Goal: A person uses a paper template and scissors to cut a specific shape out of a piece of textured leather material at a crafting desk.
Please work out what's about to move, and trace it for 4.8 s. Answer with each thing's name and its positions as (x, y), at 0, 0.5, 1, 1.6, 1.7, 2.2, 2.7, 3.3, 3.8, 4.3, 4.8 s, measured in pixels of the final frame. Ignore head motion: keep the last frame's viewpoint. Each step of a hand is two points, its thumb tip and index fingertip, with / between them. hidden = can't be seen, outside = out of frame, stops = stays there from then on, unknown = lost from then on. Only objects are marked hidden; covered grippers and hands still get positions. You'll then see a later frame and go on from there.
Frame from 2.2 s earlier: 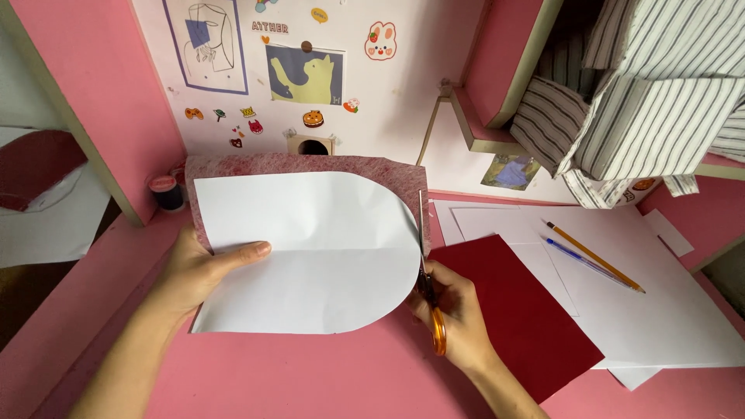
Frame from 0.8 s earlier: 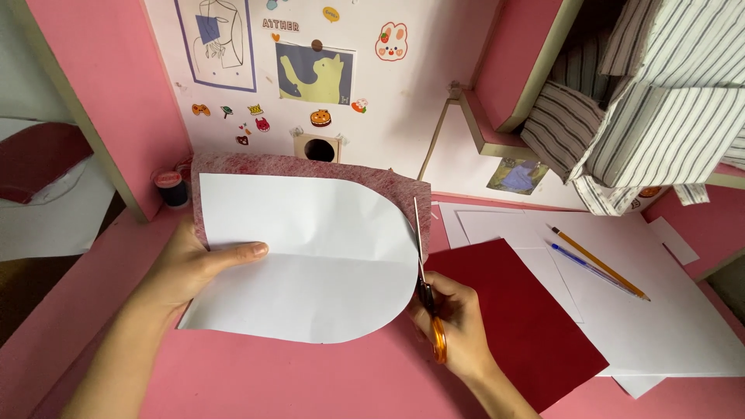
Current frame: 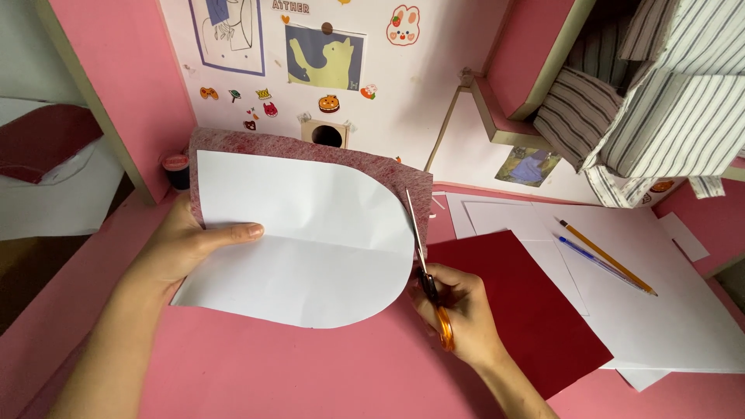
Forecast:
white paper template with leather sheet: (300, 235) (304, 238) (302, 238) (298, 237) (300, 241) (294, 239) (293, 241) (299, 251) (298, 245) (314, 184) (300, 180)
left hand: (262, 232)/(263, 195) (266, 235)/(266, 196) (262, 236)/(261, 189) (259, 238)/(260, 194) (261, 241)/(264, 198) (257, 241)/(261, 199) (252, 241)/(258, 202) (261, 249)/(269, 217) (257, 244)/(264, 214) (305, 264)/(319, 217) (313, 243)/(303, 203)
right hand: (410, 290)/(411, 301) (408, 292)/(413, 303) (406, 287)/(408, 303) (409, 297)/(414, 313) (407, 297)/(411, 309) (412, 303)/(407, 309) (421, 310)/(401, 300) (408, 301)/(395, 296) (412, 304)/(410, 310) (412, 278)/(410, 283) (405, 277)/(403, 286)

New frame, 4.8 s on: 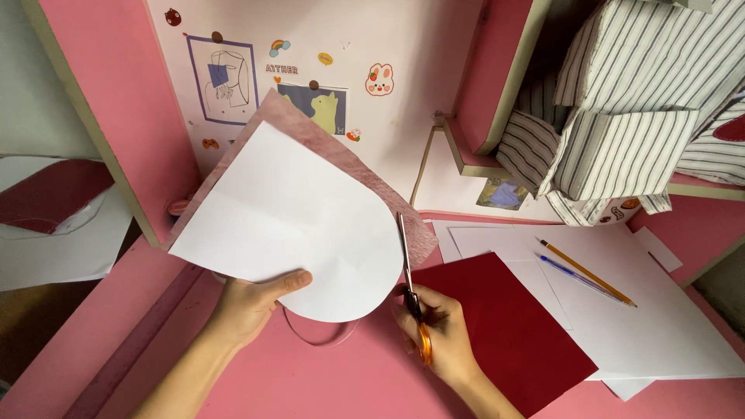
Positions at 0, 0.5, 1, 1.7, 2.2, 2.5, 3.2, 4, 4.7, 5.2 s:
white paper template with leather sheet: (294, 220) (305, 222) (304, 221) (297, 221) (305, 228) (304, 229) (306, 234) stops
left hand: (307, 276)/(298, 240) (316, 279)/(310, 256) (314, 279)/(309, 251) (307, 281)/(303, 260) (310, 285)/(306, 247) (308, 285)/(306, 250) (306, 288)/(304, 245) (308, 290)/(308, 254) (307, 294)/(309, 262) (302, 295)/(303, 256)
right hand: (393, 302)/(392, 311) (393, 304)/(393, 308) (396, 298)/(400, 320) (398, 313)/(390, 311) (397, 308)/(406, 324) (398, 308)/(404, 327) (397, 313)/(401, 325) (398, 314)/(397, 326) (400, 316)/(406, 331) (400, 319)/(396, 328)

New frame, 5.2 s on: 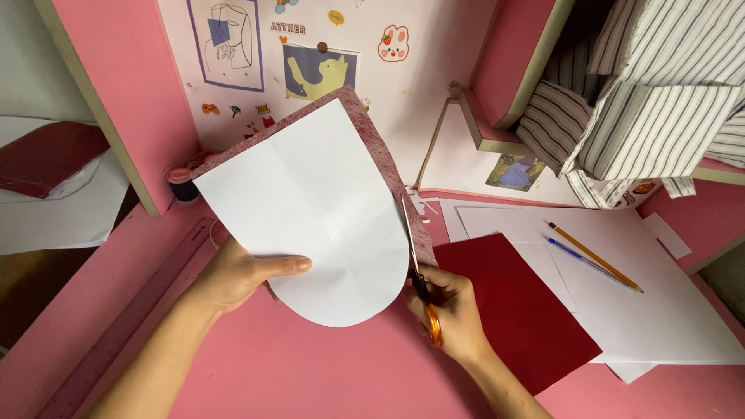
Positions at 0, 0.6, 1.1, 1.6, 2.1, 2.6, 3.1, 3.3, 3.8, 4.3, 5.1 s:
white paper template with leather sheet: (313, 211) (315, 215) (312, 212) (311, 210) (313, 217) (312, 217) (314, 218) (314, 217) (316, 222) (316, 221) (323, 229)
left hand: (309, 268)/(310, 228) (310, 270)/(312, 225) (306, 263)/(305, 213) (308, 245)/(302, 212) (308, 250)/(302, 216) (307, 251)/(301, 214) (307, 251)/(303, 214) (308, 252)/(302, 211) (310, 254)/(303, 214) (309, 254)/(302, 212) (314, 258)/(309, 216)

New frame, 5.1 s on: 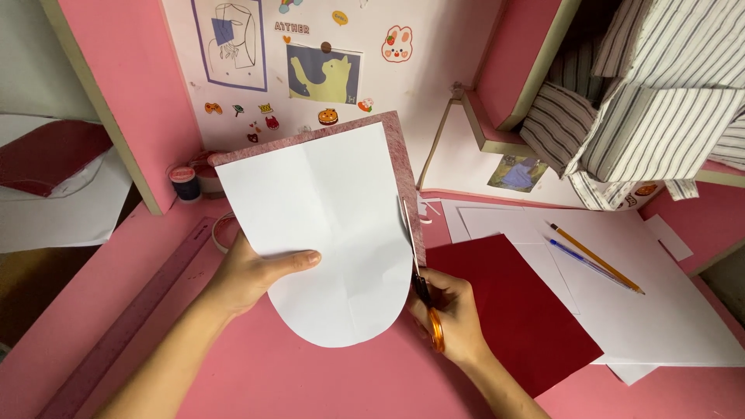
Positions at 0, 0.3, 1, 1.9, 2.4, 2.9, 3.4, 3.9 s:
white paper template with leather sheet: (327, 228) (326, 228) (326, 228) (327, 231) (334, 245) (333, 244) (337, 250) (345, 264)
left hand: (318, 258)/(313, 215) (318, 257)/(313, 219) (316, 257)/(312, 220) (316, 260)/(312, 223) (322, 269)/(321, 235) (321, 269)/(320, 235) (323, 269)/(322, 243) (329, 278)/(332, 245)
right hand: (407, 298)/(402, 303) (410, 300)/(404, 304) (416, 306)/(413, 311) (405, 297)/(397, 302) (412, 301)/(399, 296) (410, 300)/(402, 302) (404, 294)/(395, 292) (398, 296)/(396, 271)

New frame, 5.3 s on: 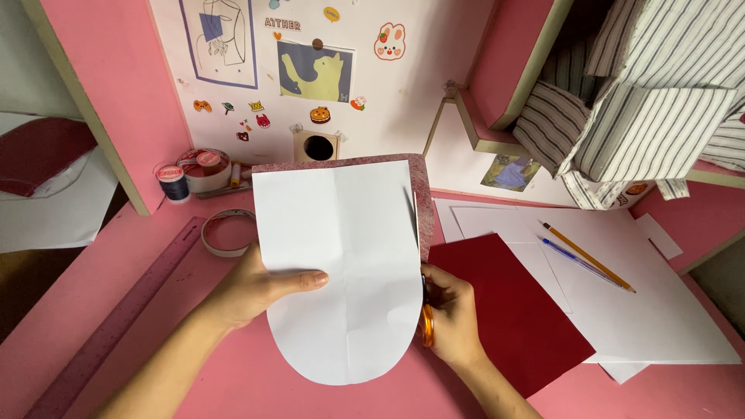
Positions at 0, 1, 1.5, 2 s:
white paper template with leather sheet: (341, 267) (348, 281) (348, 279) (350, 288)
left hand: (323, 278)/(326, 243) (329, 289)/(336, 244) (329, 288)/(333, 243) (332, 294)/(339, 259)

